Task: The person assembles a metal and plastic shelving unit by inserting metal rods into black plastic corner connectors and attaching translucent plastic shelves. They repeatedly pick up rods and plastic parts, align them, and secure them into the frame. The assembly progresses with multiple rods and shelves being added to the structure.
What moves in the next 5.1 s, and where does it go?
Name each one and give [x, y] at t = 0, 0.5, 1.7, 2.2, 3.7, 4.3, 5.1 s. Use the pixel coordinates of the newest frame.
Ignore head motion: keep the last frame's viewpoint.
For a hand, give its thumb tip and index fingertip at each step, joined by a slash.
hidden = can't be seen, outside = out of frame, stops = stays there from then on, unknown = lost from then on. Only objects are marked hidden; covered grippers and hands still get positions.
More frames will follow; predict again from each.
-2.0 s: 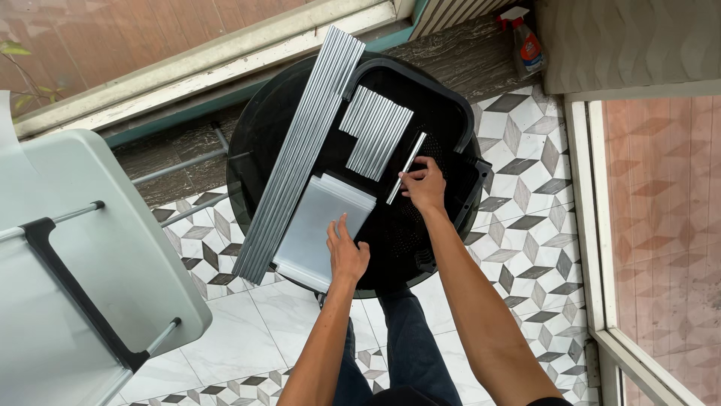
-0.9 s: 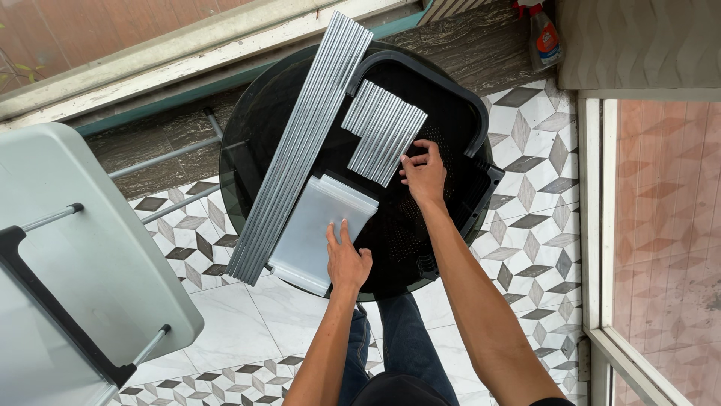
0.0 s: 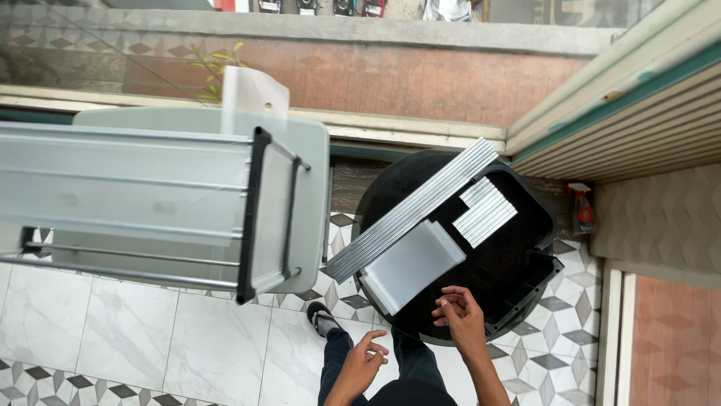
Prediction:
translucent shelf with metal rods and black end bars: [118, 197] [118, 197] [84, 192] [76, 206] [115, 152] [87, 135] [75, 142]
left hand: [381, 354]/[385, 332] [265, 369]/[274, 349] [243, 321]/[251, 293] [181, 282]/[203, 267] [251, 268]/[257, 262] [224, 272]/[240, 261] [242, 267]/[256, 258]
right hand: [444, 301]/[443, 291] [305, 337]/[306, 323] [259, 303]/[273, 294] [259, 298]/[274, 286] [281, 261]/[298, 249] [277, 260]/[287, 259] [277, 264]/[286, 249]

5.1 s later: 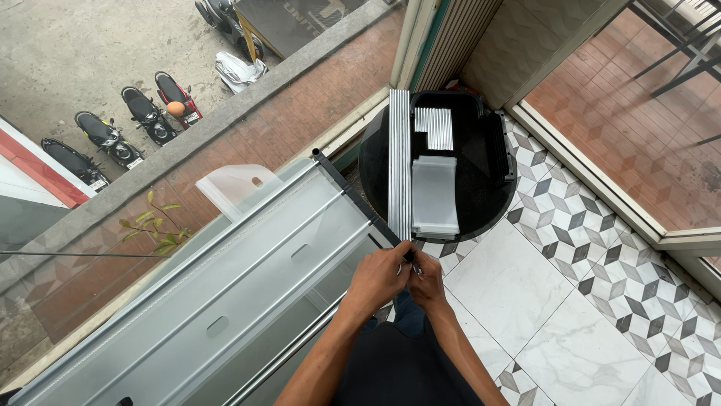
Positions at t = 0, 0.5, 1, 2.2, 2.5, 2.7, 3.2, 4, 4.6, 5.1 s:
translucent shelf with metal rods and black end bars: [225, 295] [226, 294] [241, 329] [255, 327] [255, 326] [256, 327] [255, 331] [254, 335] [288, 340] [288, 340]
left hand: [407, 265]/[407, 253] [409, 269]/[404, 255] [407, 272]/[391, 236] [360, 174]/[346, 175] [362, 172]/[348, 173] [364, 171]/[351, 172] [364, 173]/[351, 174] [358, 161]/[346, 165] [325, 195]/[320, 186] outside
right hand: [404, 259]/[401, 244] [408, 263]/[402, 250] [437, 270]/[420, 256] [352, 185]/[341, 182] [352, 181]/[345, 182] [354, 181]/[346, 181] [355, 180]/[345, 181] [357, 179]/[349, 186] [380, 166]/[362, 165] [451, 211]/[441, 213]

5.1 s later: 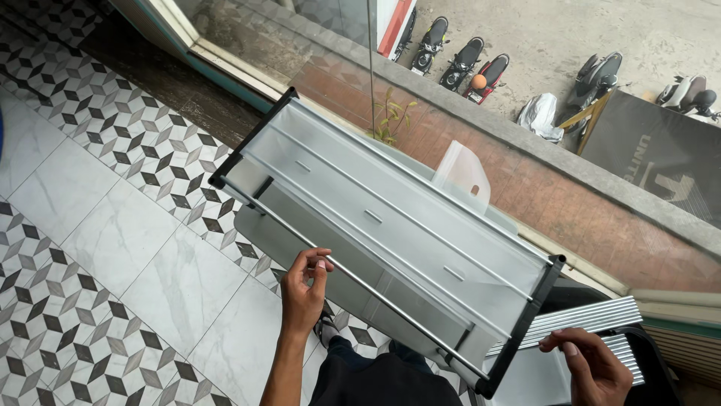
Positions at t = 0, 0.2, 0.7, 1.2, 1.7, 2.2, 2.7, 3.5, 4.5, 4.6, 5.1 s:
translucent shelf with metal rods and black end bars: [383, 231] [383, 231] [383, 231] [405, 253] [402, 275] [398, 267] [397, 266] [409, 278] [402, 294] [404, 292] [407, 285]
left hand: [322, 264]/[329, 253] [253, 302]/[260, 291] [187, 333]/[195, 321] [227, 257]/[218, 237] [234, 238]/[226, 233] [232, 235]/[222, 233] [237, 232]/[226, 227] [292, 155]/[305, 144] [297, 150]/[311, 159] stops
right hand: [566, 342]/[558, 333] [443, 346]/[438, 336] [237, 326]/[230, 318] [220, 251]/[215, 218] [212, 235]/[220, 230] [212, 230]/[219, 229] [198, 223]/[208, 220] [203, 214]/[227, 198] [291, 141]/[300, 144] [288, 137]/[296, 141] [289, 130]/[295, 135]

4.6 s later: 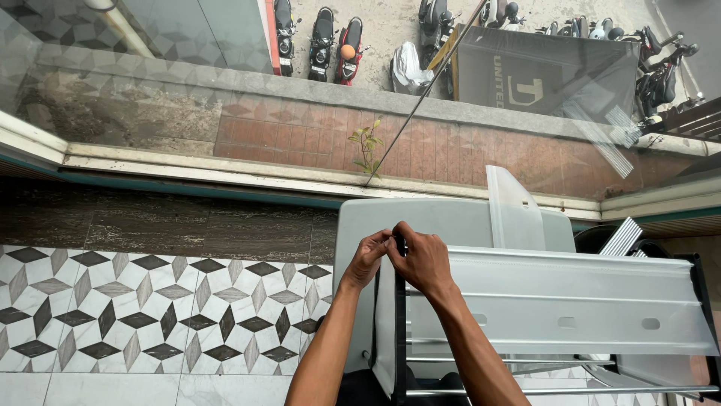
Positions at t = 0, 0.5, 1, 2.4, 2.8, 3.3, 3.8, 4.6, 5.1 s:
translucent shelf with metal rods and black end bars: [558, 314] [558, 303] [559, 301] [556, 303] [559, 306] [561, 310] [560, 305] [573, 304] [556, 299]
left hand: [390, 243]/[398, 240] [389, 242]/[395, 238] [390, 240]/[395, 236] [396, 242]/[401, 237] [397, 241]/[401, 238] [398, 243]/[403, 240] [396, 242]/[402, 235] [396, 241]/[394, 244] [392, 223]/[394, 212]
right hand: [389, 240]/[398, 239] [388, 233]/[394, 234] [387, 234]/[393, 235] [393, 239]/[400, 236] [394, 238]/[399, 235] [396, 237]/[401, 235] [396, 236]/[400, 235] [407, 228]/[410, 227] [396, 224]/[400, 220]

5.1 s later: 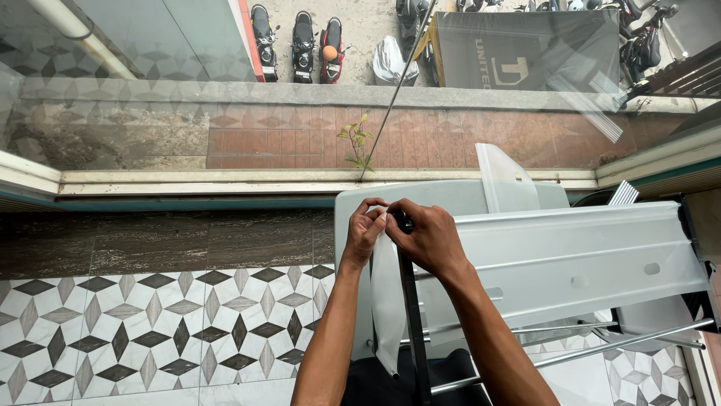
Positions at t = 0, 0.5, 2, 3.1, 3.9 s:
translucent shelf with metal rods and black end bars: [554, 280] [551, 277] [547, 276] [489, 255] [522, 285]
left hand: [387, 217]/[388, 206] [386, 211]/[386, 208] [384, 277]/[383, 257] [340, 306]/[333, 276] outside
right hand: [387, 217]/[392, 213] [385, 210]/[389, 207] [381, 197]/[386, 200] [532, 320]/[553, 299] [586, 308]/[583, 280]

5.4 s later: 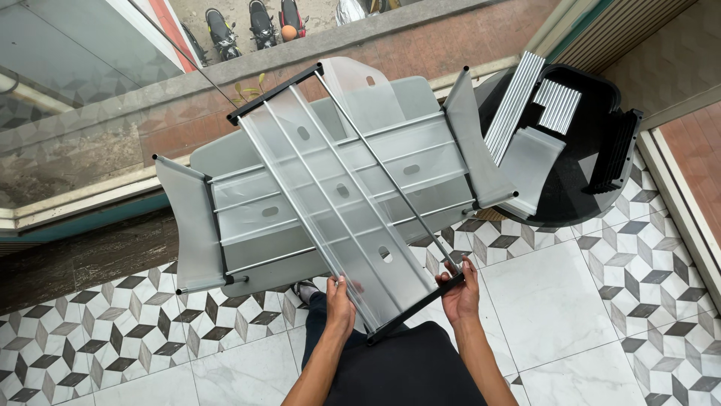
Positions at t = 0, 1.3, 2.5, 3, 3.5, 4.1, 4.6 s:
translucent shelf with metal rods and black end bars: [344, 197] [328, 200] [326, 192] [327, 189] [331, 179] stops
left hand: [340, 276]/[346, 275] [456, 240]/[454, 234] [456, 241]/[451, 236] [457, 242]/[452, 234] [443, 241]/[446, 243] [436, 260]/[439, 256] [440, 257]/[439, 254]
right hand: [466, 263]/[463, 257] [440, 259]/[459, 248] [437, 266]/[449, 261] [438, 265]/[450, 261] [428, 270]/[444, 263] stops

